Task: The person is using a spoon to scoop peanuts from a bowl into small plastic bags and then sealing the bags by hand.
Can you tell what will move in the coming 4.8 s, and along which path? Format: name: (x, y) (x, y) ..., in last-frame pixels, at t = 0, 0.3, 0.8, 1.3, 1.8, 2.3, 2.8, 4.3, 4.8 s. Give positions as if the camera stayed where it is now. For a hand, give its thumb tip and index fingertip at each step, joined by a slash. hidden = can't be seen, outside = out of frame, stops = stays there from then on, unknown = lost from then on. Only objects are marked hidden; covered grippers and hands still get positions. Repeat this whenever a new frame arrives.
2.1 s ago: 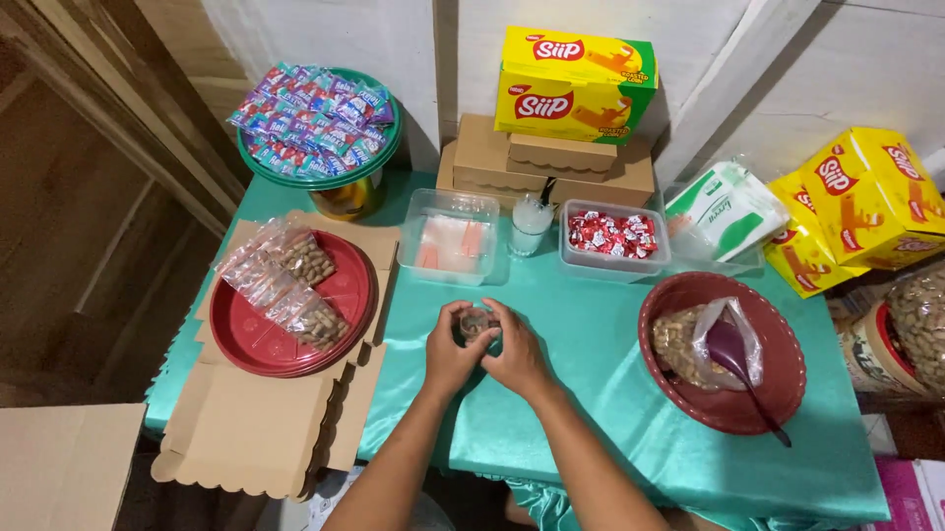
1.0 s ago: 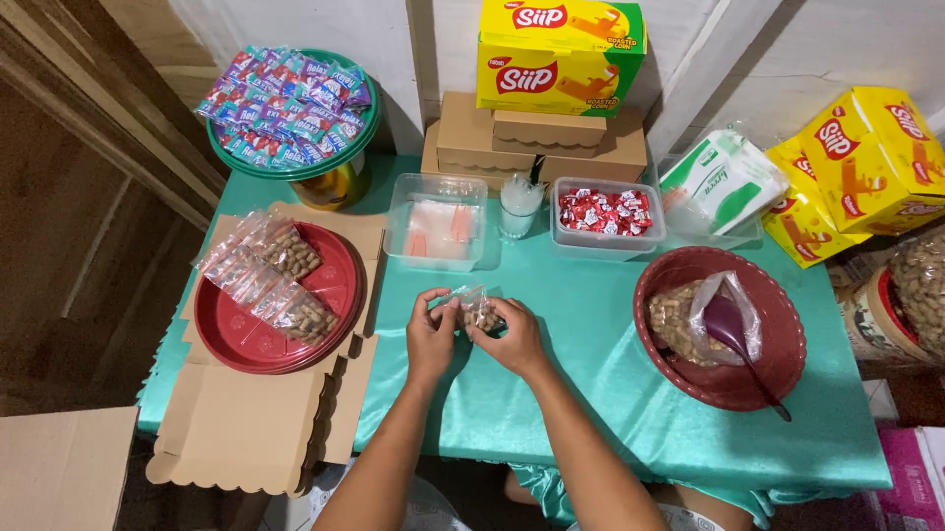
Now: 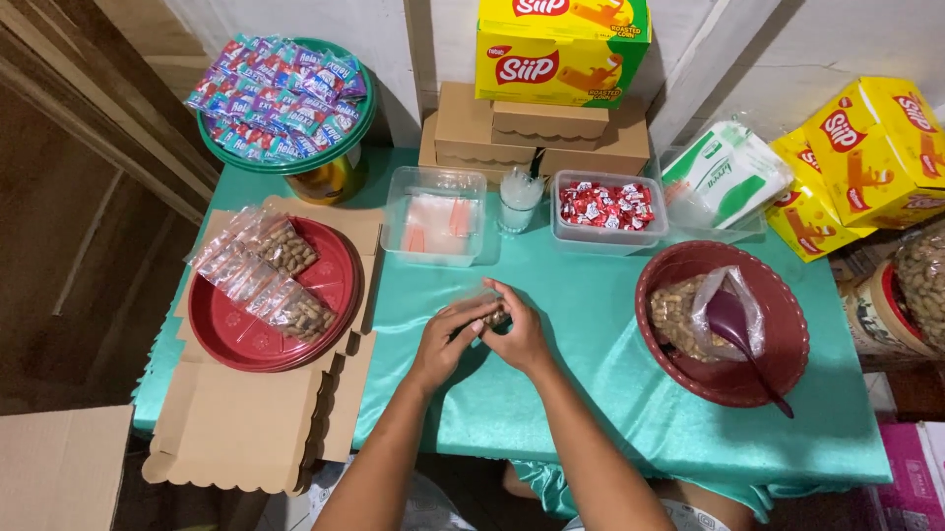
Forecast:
small clear plastic bag of peanuts: (489, 311) (488, 310) (485, 311) (485, 312) (478, 323) (481, 328) (483, 328) (485, 331) (487, 323)
left hand: (485, 319)/(500, 300) (477, 317)/(491, 294) (474, 314)/(485, 291) (472, 309)/(481, 292) (469, 314)/(478, 291) (467, 318)/(461, 271) (473, 317)/(478, 286) (478, 311)/(479, 306) (471, 303)/(472, 304)
right hand: (474, 324)/(482, 278) (470, 327)/(477, 281) (475, 331)/(478, 283) (474, 331)/(478, 284) (476, 316)/(481, 289) (488, 308)/(480, 297) (487, 302)/(482, 301) (488, 303)/(483, 305) (499, 297)/(493, 301)

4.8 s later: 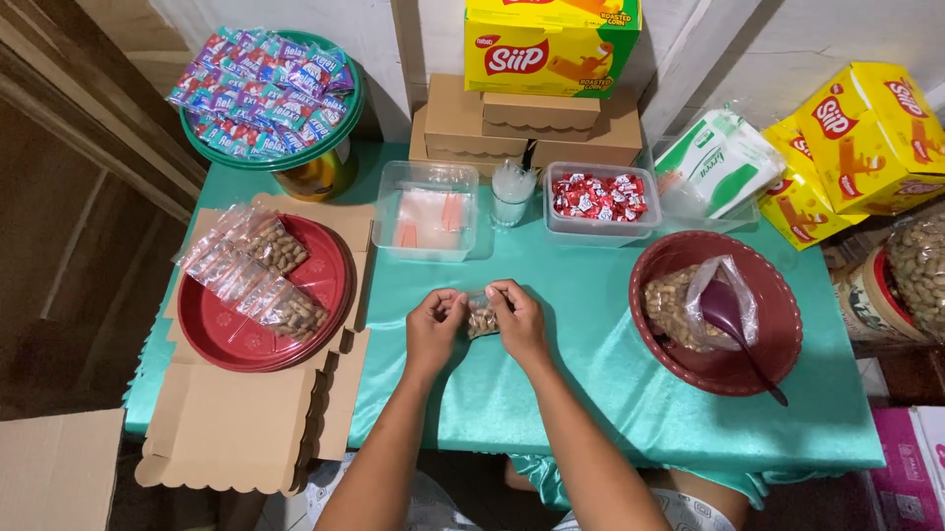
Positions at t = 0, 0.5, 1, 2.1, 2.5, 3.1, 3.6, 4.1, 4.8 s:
small clear plastic bag of peanuts: (480, 317) (479, 314) (471, 315) (489, 315) (489, 315) (486, 314) (485, 305) (475, 296) (473, 292)
left hand: (463, 298)/(464, 298) (457, 295)/(461, 295) (454, 296)/(453, 300) (470, 303)/(472, 307) (470, 300)/(469, 312) (461, 296)/(463, 311) (490, 324)/(470, 282) (468, 313)/(460, 278) (471, 306)/(460, 280)
right hand: (491, 291)/(485, 295) (494, 289)/(489, 292) (481, 298)/(480, 303) (477, 310)/(474, 304) (478, 314)/(475, 306) (497, 289)/(482, 292) (502, 282)/(500, 271) (476, 307)/(483, 276) (480, 301)/(479, 307)

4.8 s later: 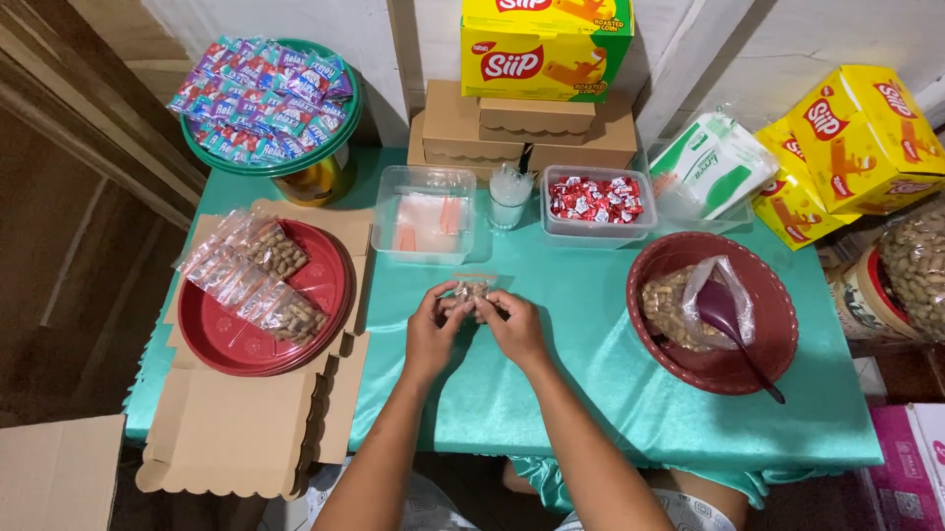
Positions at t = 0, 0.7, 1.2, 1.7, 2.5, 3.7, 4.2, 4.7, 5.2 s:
left hand: (470, 308)/(459, 282) (471, 307)/(464, 291) (476, 305)/(476, 298) (469, 302)/(477, 311) (471, 303)/(470, 305) (467, 306)/(466, 286) (466, 306)/(465, 281) (463, 307)/(445, 269) (460, 314)/(443, 269)
right hand: (479, 302)/(477, 309) (479, 304)/(481, 298) (481, 300)/(481, 305) (483, 295)/(485, 311) (484, 294)/(485, 312) (477, 303)/(481, 292) (483, 305)/(481, 287) (482, 304)/(489, 268) (476, 309)/(482, 269)

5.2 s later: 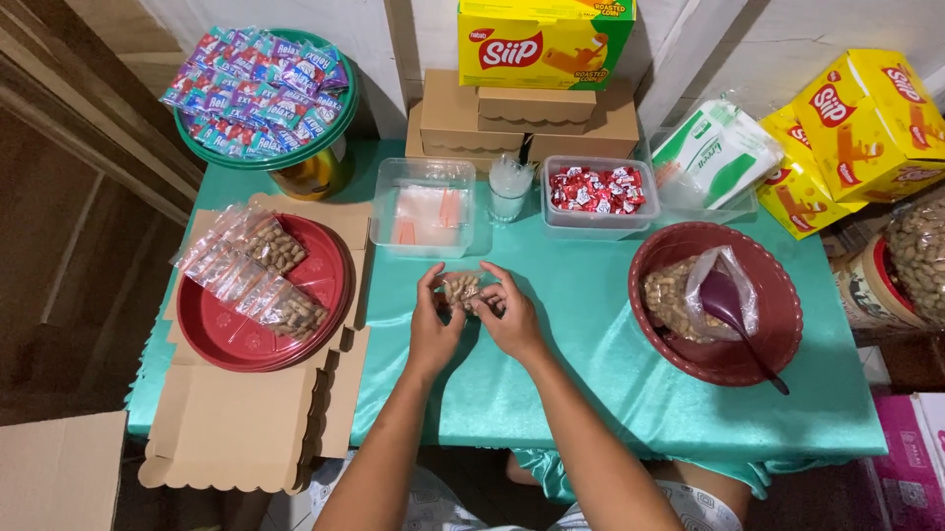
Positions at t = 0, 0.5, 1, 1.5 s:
left hand: (461, 310)/(442, 264) (473, 306)/(460, 277) (462, 303)/(455, 273) (454, 301)/(435, 258)
right hand: (477, 305)/(482, 264) (479, 296)/(475, 286) (478, 299)/(476, 286) (483, 293)/(473, 277)

